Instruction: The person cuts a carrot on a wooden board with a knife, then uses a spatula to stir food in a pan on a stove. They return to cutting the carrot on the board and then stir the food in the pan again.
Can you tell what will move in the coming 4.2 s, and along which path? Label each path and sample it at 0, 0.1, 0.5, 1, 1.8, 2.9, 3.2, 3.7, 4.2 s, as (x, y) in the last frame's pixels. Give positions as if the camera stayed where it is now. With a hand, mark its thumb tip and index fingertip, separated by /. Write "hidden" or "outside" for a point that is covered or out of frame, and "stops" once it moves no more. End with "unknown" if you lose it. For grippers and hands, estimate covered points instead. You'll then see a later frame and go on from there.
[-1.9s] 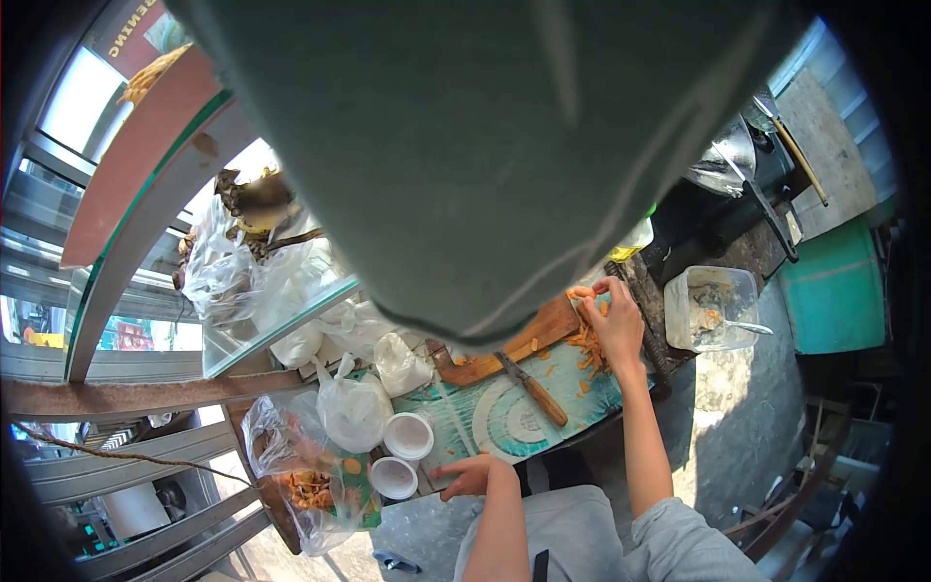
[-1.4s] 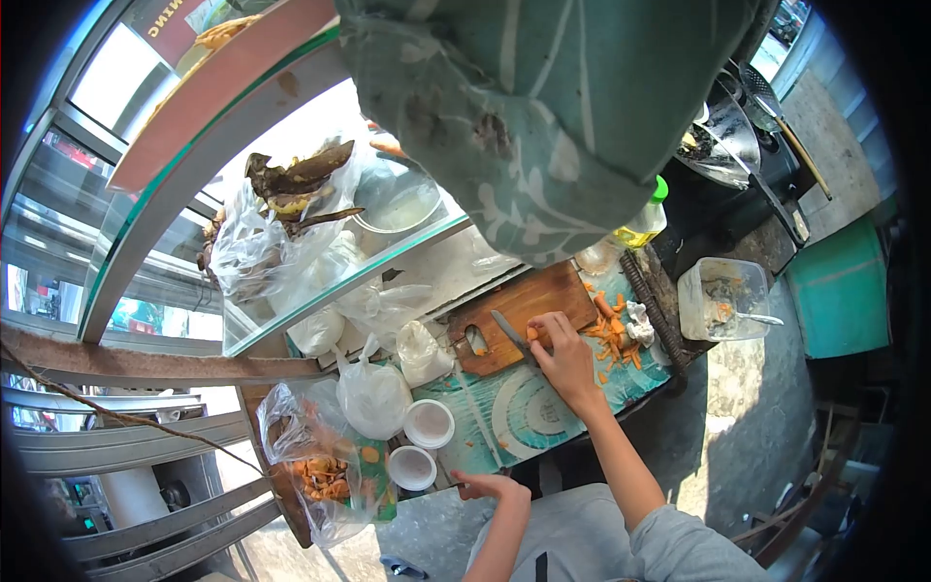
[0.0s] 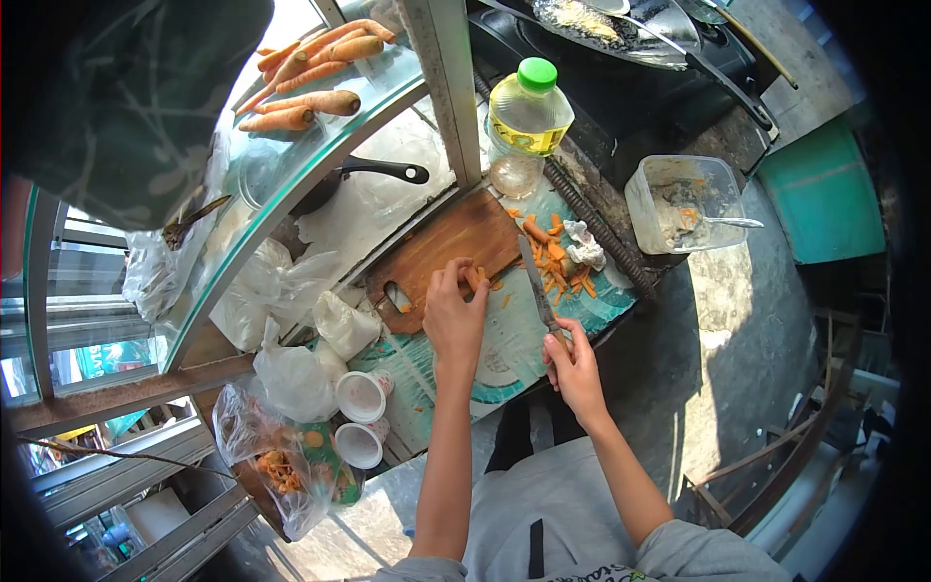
wooden-handled knife: (541, 301) (543, 296) (510, 296) (467, 317) (460, 324) (462, 317) (456, 308) (455, 300) (447, 290)
short peeled carrot piece: (461, 276) (452, 277) (431, 285) (435, 287) (435, 292) (435, 287) (425, 274) stops
left hand: (484, 282)/(465, 264) (474, 280)/(459, 263) (439, 285)/(427, 270) (432, 284)/(430, 277) (428, 291)/(426, 287) (427, 283)/(426, 278) (408, 262)/(413, 265) (419, 265)/(410, 258) (418, 266)/(413, 259)
right hand: (546, 338)/(548, 324) (549, 334)/(550, 320) (518, 330)/(517, 321) (482, 333)/(477, 320) (476, 341)/(473, 329) (475, 331)/(472, 321) (470, 322)/(468, 312) (468, 316)/(465, 307) (465, 311)/(465, 303)

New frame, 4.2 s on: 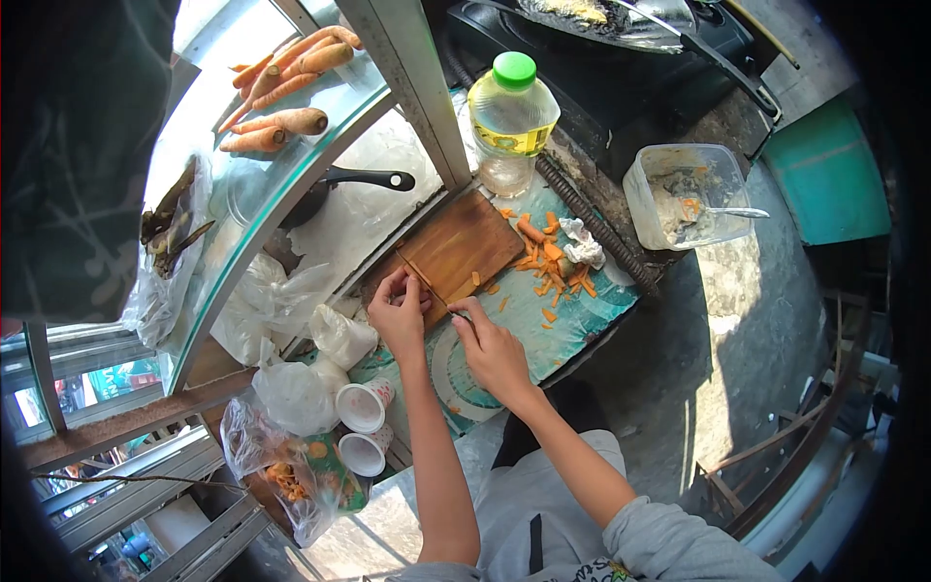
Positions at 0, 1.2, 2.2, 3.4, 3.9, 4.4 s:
wooden-handled knife: (439, 298) (430, 291) (445, 303) (457, 314) (458, 319) (451, 344)
short peeled carrot piece: (413, 281) (414, 278) (417, 276) (417, 276) (409, 293) (433, 318)
left hand: (411, 274)/(406, 266) (410, 276)/(407, 269) (413, 271)/(408, 268) (423, 285)/(405, 268) (414, 297)/(406, 286) (421, 317)/(434, 303)
right hand: (459, 320)/(460, 311) (450, 314)/(443, 302) (458, 320)/(453, 310) (475, 339)/(468, 322) (473, 343)/(467, 328) (470, 361)/(457, 342)

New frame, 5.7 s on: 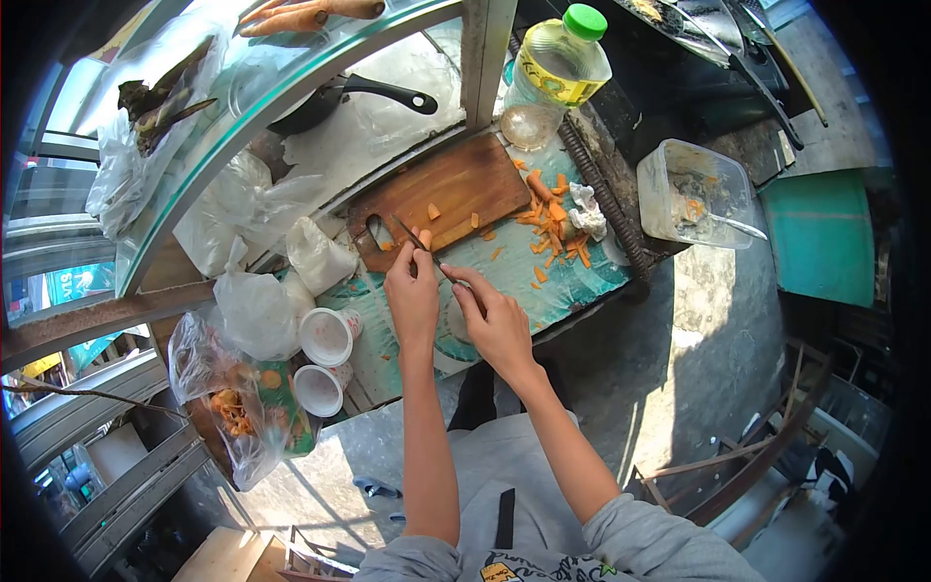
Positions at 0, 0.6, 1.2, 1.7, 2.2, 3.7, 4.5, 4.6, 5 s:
wooden-handled knife: (433, 262) (433, 261) (430, 250) (452, 244) (467, 246) (459, 245) (459, 246) (458, 245) (450, 245)
short peeled carrot piece: (422, 240) (415, 245) (401, 247) stops
left hand: (419, 243)/(416, 233) (414, 239)/(416, 243) (388, 250)/(393, 242) (405, 255)/(396, 249) stops

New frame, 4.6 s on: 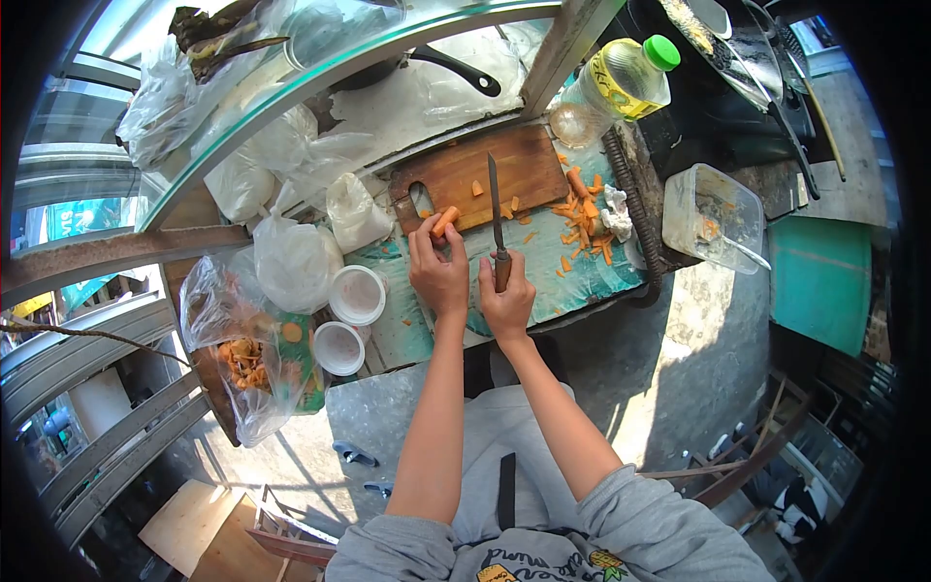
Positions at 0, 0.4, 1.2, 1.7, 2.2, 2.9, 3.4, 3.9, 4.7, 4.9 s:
right hand: (480, 261)/(498, 252) (492, 265)/(498, 239) stops

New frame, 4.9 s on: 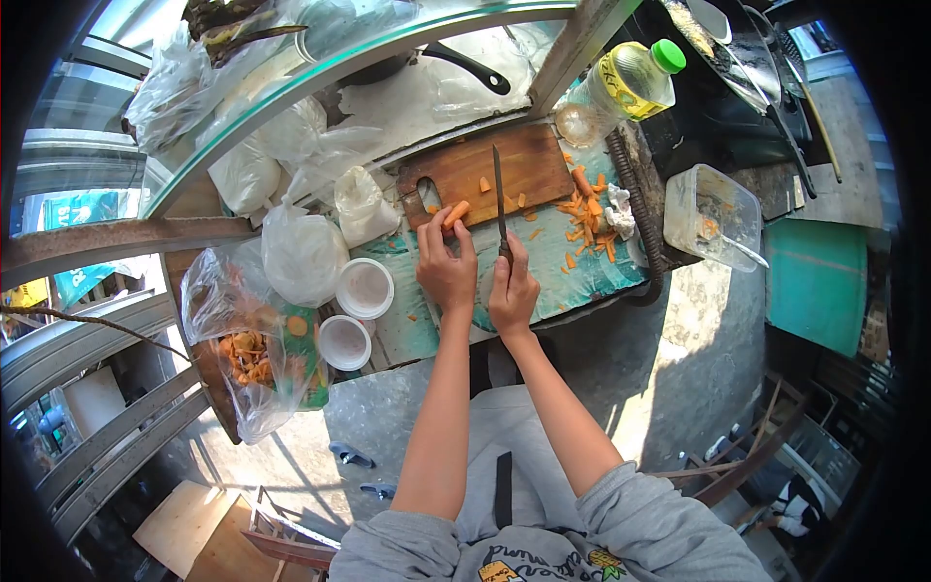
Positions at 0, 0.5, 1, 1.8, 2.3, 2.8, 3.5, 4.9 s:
wooden-handled knife: (502, 215) (501, 216) (501, 215) (458, 226) stops
right hand: (500, 259)/(510, 229) (500, 259)/(510, 229) (500, 259)/(510, 229) (489, 264)/(475, 235) (502, 265)/(486, 236) stops

